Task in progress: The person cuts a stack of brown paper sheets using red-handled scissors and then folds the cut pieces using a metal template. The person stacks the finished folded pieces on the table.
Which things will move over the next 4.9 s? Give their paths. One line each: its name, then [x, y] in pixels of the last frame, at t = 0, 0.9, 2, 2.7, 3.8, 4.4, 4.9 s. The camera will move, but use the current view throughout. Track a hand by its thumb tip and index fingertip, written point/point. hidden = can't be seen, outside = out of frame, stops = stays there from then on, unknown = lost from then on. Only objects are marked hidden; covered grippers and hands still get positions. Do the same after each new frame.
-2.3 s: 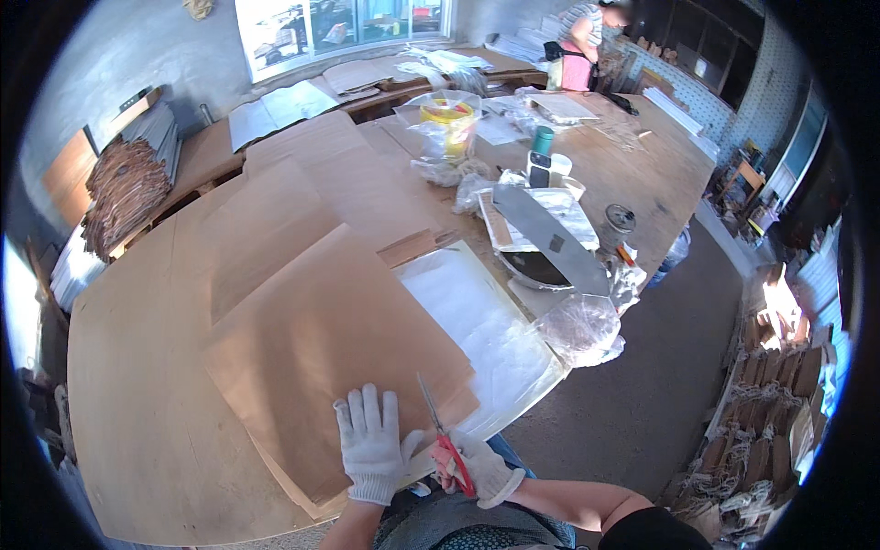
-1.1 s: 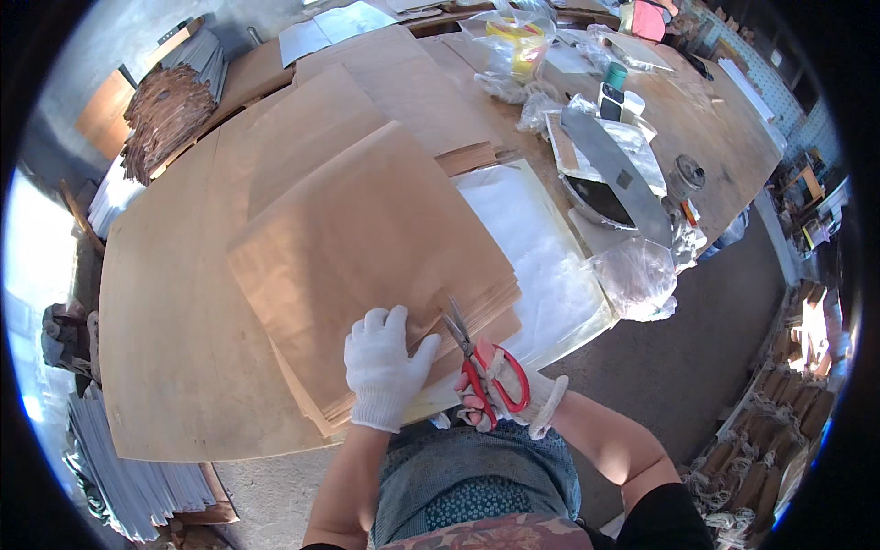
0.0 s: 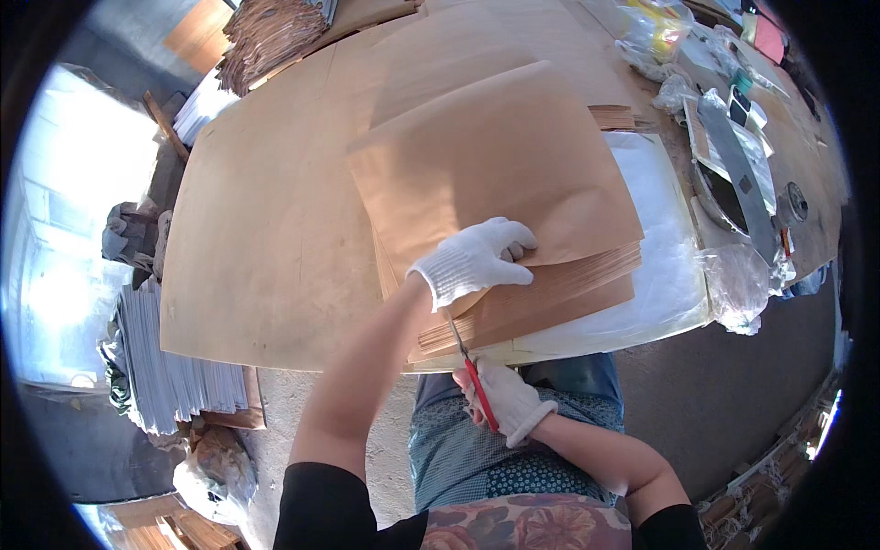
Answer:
red-handled scissors: [469, 364] [585, 346] [545, 351] [628, 306] [463, 373] [584, 341] [615, 325]
left hand: [527, 276]/[527, 244] [528, 274]/[526, 255] [490, 230]/[503, 222] [526, 276]/[525, 257] [530, 282]/[531, 253] [512, 270]/[519, 251] [529, 281]/[529, 260]
right hand: [462, 377]/[464, 389] [598, 333]/[570, 370] [555, 342]/[525, 380] [629, 303]/[612, 334] [453, 385]/[460, 405] [609, 317]/[553, 367] [619, 317]/[597, 351]

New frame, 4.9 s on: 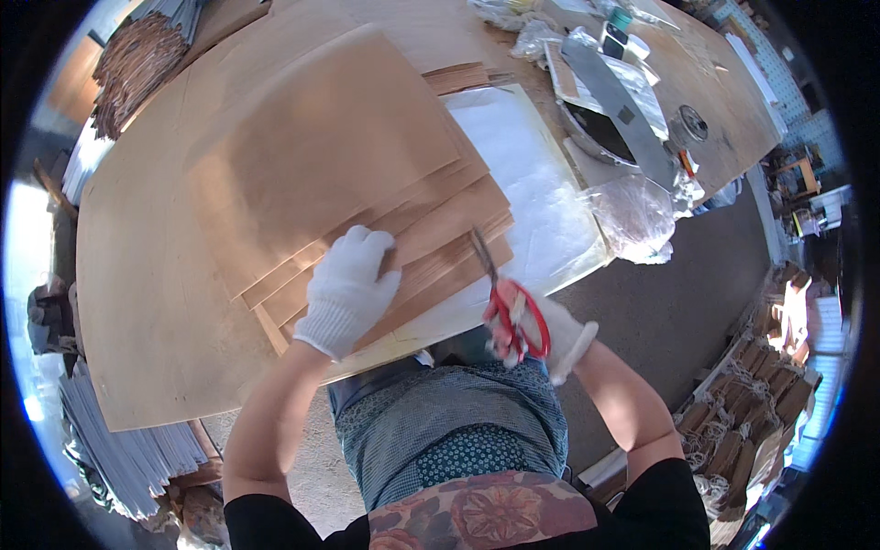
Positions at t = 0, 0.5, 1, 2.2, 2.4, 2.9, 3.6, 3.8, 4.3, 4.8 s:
red-handled scissors: [499, 291] [388, 379] [401, 366] [507, 276] [463, 327] [374, 387] [462, 322] [462, 314] [500, 299] [436, 358]
stack of brown paper sheets: [352, 190] [340, 205] [337, 195] [350, 192] [342, 198] [338, 202] [345, 191] [348, 188] [353, 187] [340, 193]
left hand: [393, 270]/[387, 248] [394, 271]/[388, 243] [349, 216]/[353, 203] [392, 273]/[385, 249] [389, 271]/[386, 245] [368, 248]/[372, 233] [409, 285]/[393, 254] [413, 282]/[398, 253] [392, 281]/[387, 255] [388, 280]/[393, 249]
right hand: [499, 283]/[488, 321] [381, 383]/[388, 406] [403, 369]/[403, 394] [502, 275]/[496, 309] [464, 322]/[456, 353] [366, 394]/[383, 412] [483, 293]/[444, 354] [486, 284]/[444, 344] [497, 295]/[489, 328] [435, 355]/[428, 389]

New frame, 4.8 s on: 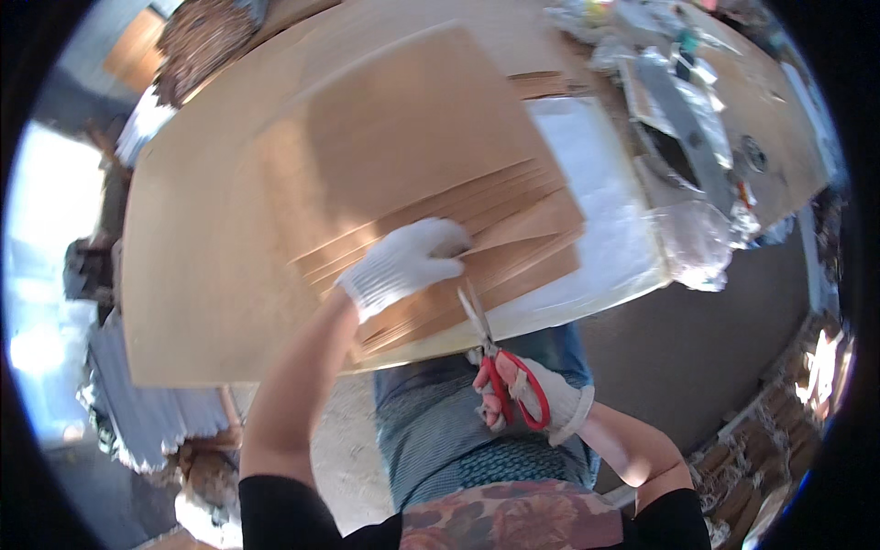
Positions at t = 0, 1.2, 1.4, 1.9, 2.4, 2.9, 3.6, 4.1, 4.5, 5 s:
red-handled scissors: [495, 355] [486, 304] [474, 342] [537, 303] [520, 318] [563, 289] [409, 366] [521, 326] [545, 330] [449, 368]
stack of brown paper sheets: [419, 181] [420, 179] [440, 158] [427, 177] [426, 182] [431, 185] [416, 188] [419, 185] [430, 179] [415, 195]
left hand: [459, 272]/[465, 243] [445, 289]/[440, 271] [365, 141]/[323, 77] [490, 299]/[484, 234] [482, 283]/[466, 247] [457, 266]/[456, 238] [451, 267]/[458, 238] [445, 261]/[455, 237] [468, 269]/[461, 241] [447, 269]/[460, 240]
right hand: [495, 352]/[481, 385] [474, 304]/[471, 294] [471, 339]/[472, 326] [521, 316]/[517, 314] [550, 286]/[498, 341] [560, 283]/[546, 316] [393, 371]/[408, 392] [542, 300]/[489, 352] [552, 314]/[525, 357] [435, 372]/[432, 394]

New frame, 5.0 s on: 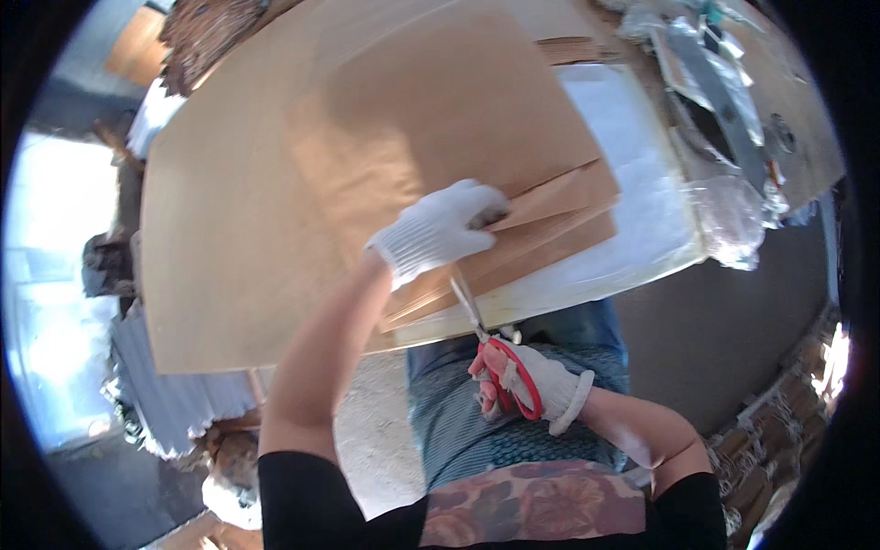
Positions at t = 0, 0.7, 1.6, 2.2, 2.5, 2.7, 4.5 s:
red-handled scissors: [490, 344] [560, 304] [599, 289] [444, 354] [476, 346] [551, 317] [444, 375]
stack of brown paper sheets: [451, 162] [453, 148] [468, 154] [448, 162] [461, 153] [456, 151] hidden
left hand: [488, 240]/[499, 210] [466, 223]/[488, 199] [501, 240]/[499, 214] [499, 241]/[497, 210] [461, 180]/[469, 173] [461, 196]/[474, 184] unknown
right hand: [476, 348]/[471, 371] [582, 281]/[534, 335] [599, 281]/[578, 320] [436, 360]/[441, 381] [477, 351]/[479, 374] [570, 296]/[531, 348] [462, 390]/[469, 366]

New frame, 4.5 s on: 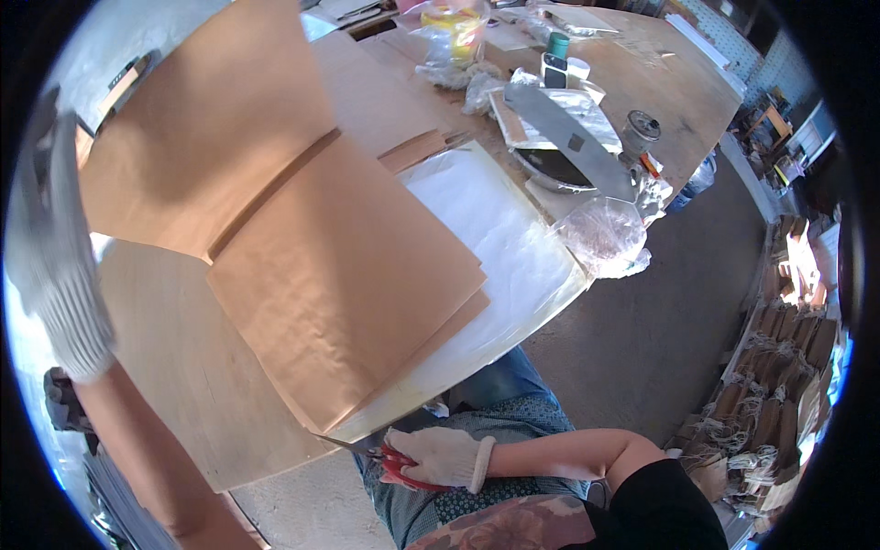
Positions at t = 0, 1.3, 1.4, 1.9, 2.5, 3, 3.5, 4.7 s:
red-handled scissors: [382, 458] [525, 186] [488, 248] [483, 318] [461, 363] [470, 360] [496, 343] [443, 387]
stack of brown paper sheets: hidden [354, 252] [350, 254] [354, 255] [347, 273] stops
right hand: [400, 467]/[403, 446] [523, 162]/[509, 185] [487, 248]/[484, 267] [481, 333]/[483, 325] [470, 349]/[455, 390] [484, 331]/[449, 384] [490, 339]/[488, 374] [445, 385]/[435, 421]

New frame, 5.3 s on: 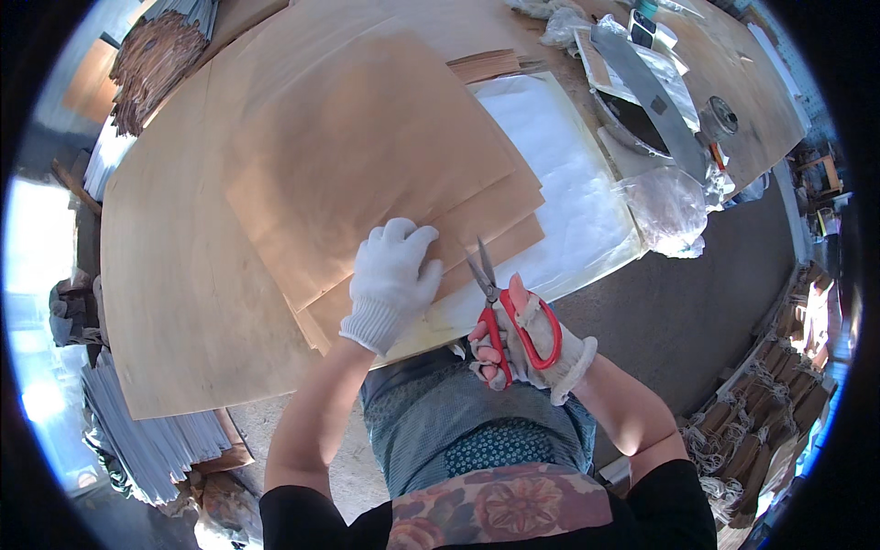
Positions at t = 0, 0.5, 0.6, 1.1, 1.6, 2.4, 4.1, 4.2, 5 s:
red-handled scissors: [499, 307] [544, 265] [534, 281] [388, 370] [420, 401] [496, 299] [382, 436] [382, 433] [597, 182]
stack of brown paper sheets: [382, 179] [384, 180] [383, 184] [369, 191] [345, 184] [380, 182] [320, 194] [316, 188] [356, 145]
left hand: [428, 260]/[432, 233] [430, 263]/[427, 239] [429, 265]/[427, 239] [429, 266]/[428, 234] [165, 45]/outside [449, 268]/[429, 234] [198, 48]/[220, 8] [186, 26]/outside [376, 353]/[347, 303]
right hand: [522, 275]/[472, 336] [542, 266]/[532, 299] [534, 279]/[522, 312] [379, 375]/[394, 397] [417, 399]/[427, 406] [517, 266]/[469, 324] [410, 442]/[411, 420] [410, 440]/[411, 417] [501, 297]/[518, 216]

